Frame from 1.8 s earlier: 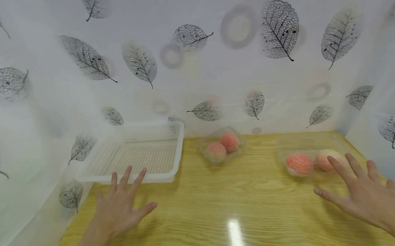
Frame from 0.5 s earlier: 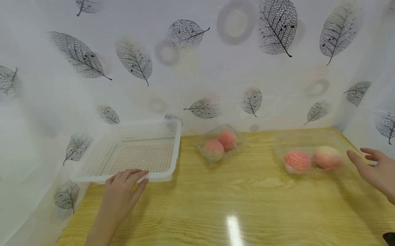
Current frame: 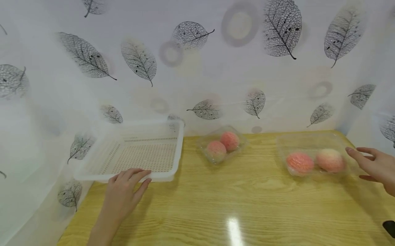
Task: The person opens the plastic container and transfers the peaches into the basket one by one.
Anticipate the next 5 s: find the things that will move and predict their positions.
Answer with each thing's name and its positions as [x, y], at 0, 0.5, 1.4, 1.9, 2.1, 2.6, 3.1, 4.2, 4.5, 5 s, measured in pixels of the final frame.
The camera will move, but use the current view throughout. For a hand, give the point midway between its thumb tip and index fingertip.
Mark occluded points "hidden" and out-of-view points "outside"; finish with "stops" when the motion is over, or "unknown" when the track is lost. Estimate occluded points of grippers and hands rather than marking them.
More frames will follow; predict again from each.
large clear plastic clamshell container: [314, 154] [313, 154] [303, 161] [293, 165] [290, 166] [286, 168] stops
yellow and pink peach: [330, 160] [330, 160] [321, 168] [311, 172] [308, 174] [303, 175] [300, 176] [300, 172] stops
red-pink peach: [300, 163] [300, 164] [290, 172] [280, 176] [277, 177] [271, 179] stops
left hand: [150, 178] [149, 178] [149, 177] [150, 177] [155, 176] [212, 192] [246, 198] [260, 195] stops
right hand: [362, 149] [353, 149] [339, 157] [328, 161] [325, 162] [319, 163] [291, 173] [272, 183] [270, 183] [266, 181]

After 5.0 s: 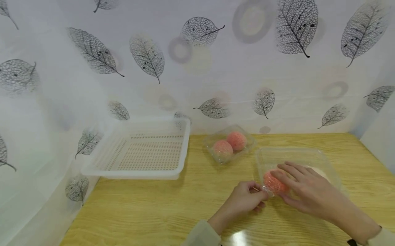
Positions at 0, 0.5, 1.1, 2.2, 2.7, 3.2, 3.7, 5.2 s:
large clear plastic clamshell container: [295, 169] [295, 169] [290, 168] [289, 168] [288, 167] [288, 167] [289, 167] [303, 170]
yellow and pink peach: [314, 176] [313, 176] [306, 178] [306, 177] [305, 175] [305, 175] [306, 177] [300, 188]
red-pink peach: [276, 181] [275, 181] [272, 178] [271, 177] [270, 177] [270, 177] [271, 177] [280, 159]
left hand: [269, 196] [266, 194] [262, 189] [260, 187] [261, 187] [261, 187] [262, 187] [284, 184]
right hand: [275, 183] [277, 181] [297, 183] [331, 195] [332, 193] [333, 193] [333, 194] [299, 212]

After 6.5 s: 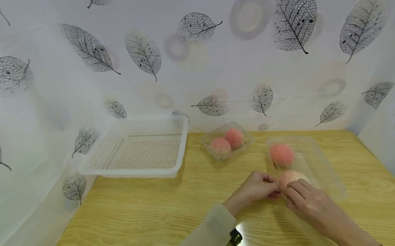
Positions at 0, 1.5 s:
left hand: [280, 187] [286, 195]
right hand: [286, 196] [325, 180]

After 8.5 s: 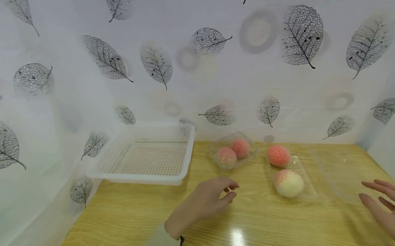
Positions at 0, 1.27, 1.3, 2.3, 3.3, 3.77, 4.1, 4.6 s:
yellow and pink peach: [289, 184] [289, 184] [289, 184] [288, 184] [294, 177] stops
left hand: [237, 192] [176, 182] [174, 182] [151, 183] [148, 181] [144, 180] stops
right hand: [366, 183] [312, 183] [311, 183] [287, 175] stops

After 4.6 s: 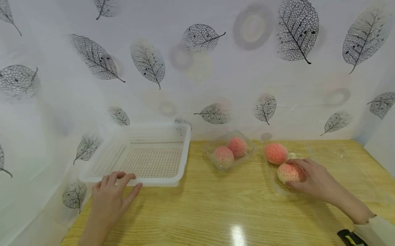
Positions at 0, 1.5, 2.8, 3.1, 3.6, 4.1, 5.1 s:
yellow and pink peach: [291, 174] [292, 167] [267, 161] [261, 160] [249, 162] [241, 160] [219, 155]
right hand: [286, 175] [289, 167] [265, 162] [258, 162] [246, 163] [238, 162] [215, 157]

